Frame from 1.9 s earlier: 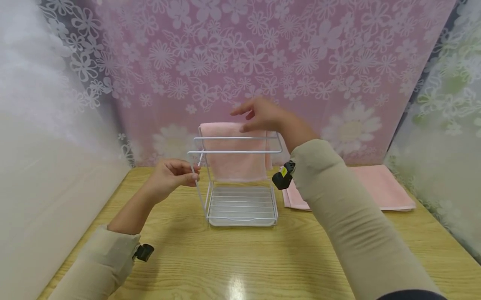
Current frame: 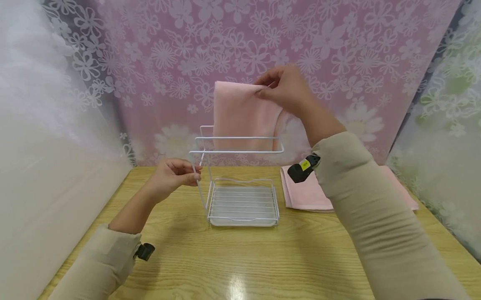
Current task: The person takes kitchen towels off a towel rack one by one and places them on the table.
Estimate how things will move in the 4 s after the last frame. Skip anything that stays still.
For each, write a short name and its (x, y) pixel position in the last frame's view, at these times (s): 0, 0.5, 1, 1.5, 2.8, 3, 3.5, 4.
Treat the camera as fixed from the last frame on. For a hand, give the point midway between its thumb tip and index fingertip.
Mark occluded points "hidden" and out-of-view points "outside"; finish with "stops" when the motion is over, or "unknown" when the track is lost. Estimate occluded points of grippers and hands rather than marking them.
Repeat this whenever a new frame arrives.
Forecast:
pink folded kitchen towel: (247, 117) (253, 107) (272, 86) (312, 88) (343, 137) (336, 149) (332, 173) (325, 196)
right hand: (260, 91) (273, 81) (299, 60) (338, 52) (365, 103) (359, 118) (351, 145) (340, 171)

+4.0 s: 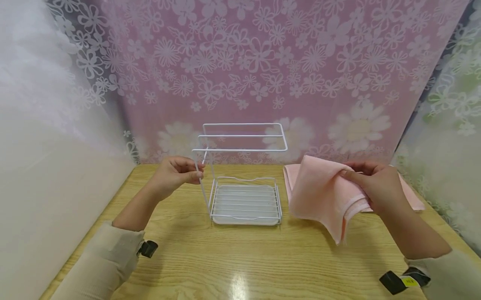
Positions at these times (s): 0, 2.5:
pink folded kitchen towel: (329, 194) (372, 243)
right hand: (344, 169) (400, 231)

